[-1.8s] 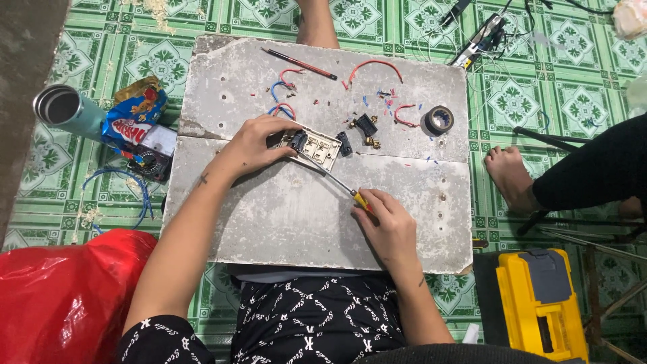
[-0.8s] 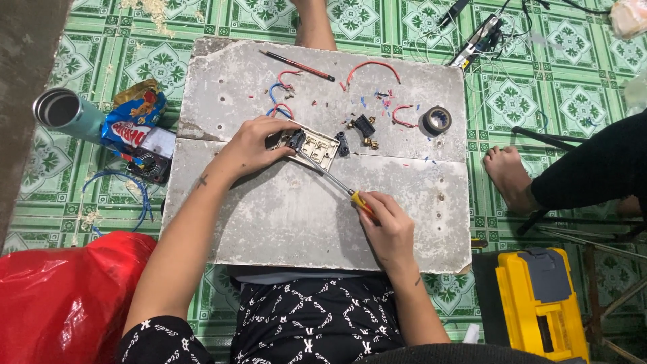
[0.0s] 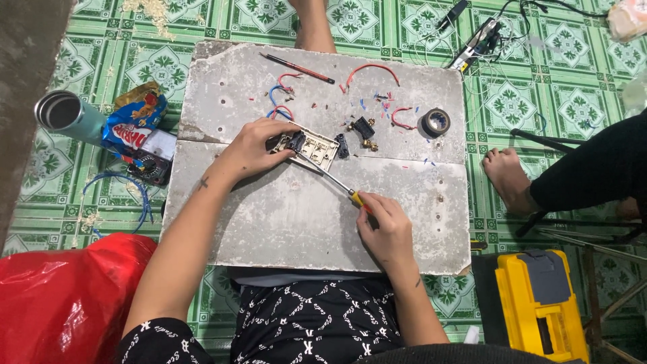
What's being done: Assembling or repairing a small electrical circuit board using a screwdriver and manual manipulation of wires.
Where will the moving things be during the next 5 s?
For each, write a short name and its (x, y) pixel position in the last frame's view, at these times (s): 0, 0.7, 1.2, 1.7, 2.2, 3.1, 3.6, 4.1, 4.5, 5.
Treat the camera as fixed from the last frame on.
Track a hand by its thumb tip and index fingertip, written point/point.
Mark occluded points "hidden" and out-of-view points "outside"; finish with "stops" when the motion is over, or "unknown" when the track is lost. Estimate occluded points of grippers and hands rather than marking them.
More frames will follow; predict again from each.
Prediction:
cream electrical outlet plate with black socket: (305, 149) (305, 148) (305, 147) (306, 147) (306, 147) (307, 147) (308, 143) (317, 137) (305, 129) (310, 125)
screwdriver with yellow and red handle: (342, 187) (340, 184) (340, 185) (357, 180) (352, 181) (349, 182) (349, 184) (357, 177) stops
left hand: (293, 154)/(300, 130) (293, 151)/(301, 130) (292, 150)/(300, 129) (291, 150)/(301, 130) (294, 152)/(297, 145) (288, 149)/(305, 127) (294, 153)/(304, 135) (299, 149)/(312, 143) (291, 142)/(300, 134) (303, 142)/(300, 151)
right hand: (363, 209)/(358, 194) (358, 205)/(356, 193) (357, 206)/(357, 193) (373, 200)/(372, 192) (364, 202)/(367, 193) (360, 204)/(363, 193) (361, 205)/(364, 194) (367, 201)/(371, 194) stops

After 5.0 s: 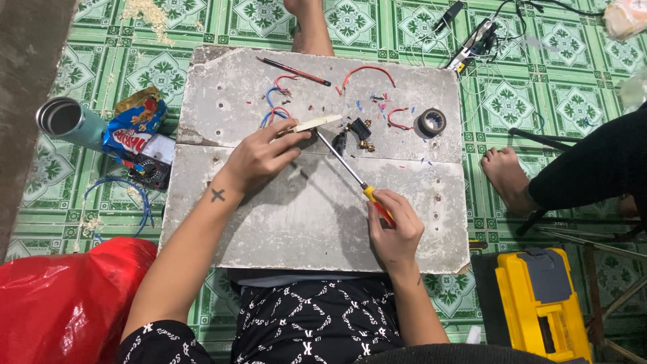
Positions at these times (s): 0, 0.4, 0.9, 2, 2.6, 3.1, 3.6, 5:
cream electrical outlet plate with black socket: (306, 126) (299, 131) (300, 163) (295, 164) stops
screwdriver with yellow and red handle: (356, 178) (355, 181) (348, 189) (345, 188) stops
left hand: (299, 144)/(297, 152) (287, 143)/(284, 145) (287, 168)/(284, 159) (283, 162)/(298, 138) (283, 159)/(299, 137) (283, 159)/(299, 136) (283, 161)/(298, 137) (281, 153)/(297, 136)
right hand: (367, 200)/(372, 194) (366, 203)/(370, 197) (365, 207)/(368, 203) (362, 205)/(363, 199) (358, 205)/(354, 197) (357, 204)/(358, 194) stops

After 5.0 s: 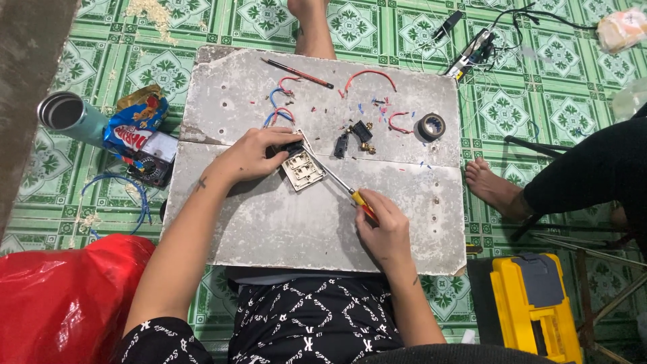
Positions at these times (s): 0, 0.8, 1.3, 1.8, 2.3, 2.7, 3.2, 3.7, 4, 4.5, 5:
cream electrical outlet plate with black socket: (296, 162) (297, 159) (297, 158) (297, 158) (298, 159) (294, 146) (289, 134) (296, 155) (297, 161) stops
screwdriver with yellow and red handle: (345, 186) (344, 185) (343, 187) (343, 185) (347, 183) (356, 179) (355, 181) (349, 188) (347, 189) stops
left hand: (285, 153)/(301, 136) (292, 153)/(304, 136) (292, 152)/(303, 136) (292, 151)/(303, 137) (298, 154)/(300, 129) (294, 145)/(300, 130) (289, 137)/(296, 127) (296, 147)/(296, 128) (297, 153)/(292, 143) stops
right hand: (358, 207)/(359, 192) (359, 206)/(356, 194) (358, 209)/(356, 195) (356, 208)/(357, 193) (360, 207)/(361, 193) (371, 204)/(373, 193) (368, 205)/(370, 194) (362, 207)/(363, 196) (361, 210)/(362, 199) (359, 209)/(358, 197) (357, 210)/(356, 197)

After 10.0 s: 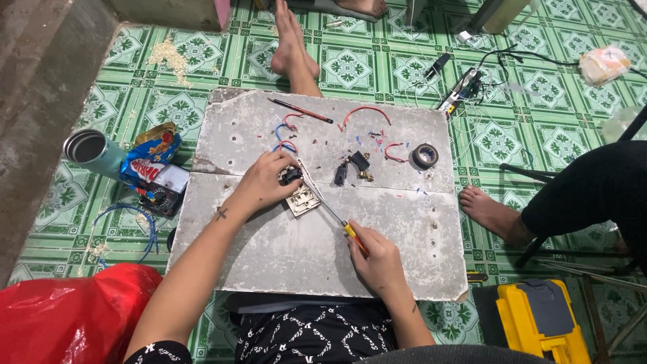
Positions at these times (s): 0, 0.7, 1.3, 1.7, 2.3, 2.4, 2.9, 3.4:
cream electrical outlet plate with black socket: (297, 188) (297, 189) (297, 188) (296, 188) (297, 187) (297, 187) (294, 169) (290, 165)
screwdriver with yellow and red handle: (338, 216) (338, 216) (338, 215) (338, 215) (340, 213) (340, 213) (360, 204) (357, 209)
left hand: (298, 184)/(299, 170) (299, 183)/(297, 170) (300, 183)/(298, 170) (299, 182)/(297, 169) (298, 182)/(298, 169) (298, 182)/(298, 169) (296, 167)/(297, 157) (291, 161)/(289, 149)
right hand: (350, 240)/(347, 223) (351, 238)/(349, 221) (351, 237)/(349, 221) (351, 237)/(351, 220) (354, 236)/(352, 219) (354, 236)/(352, 220) (371, 229)/(370, 210) (367, 234)/(368, 213)

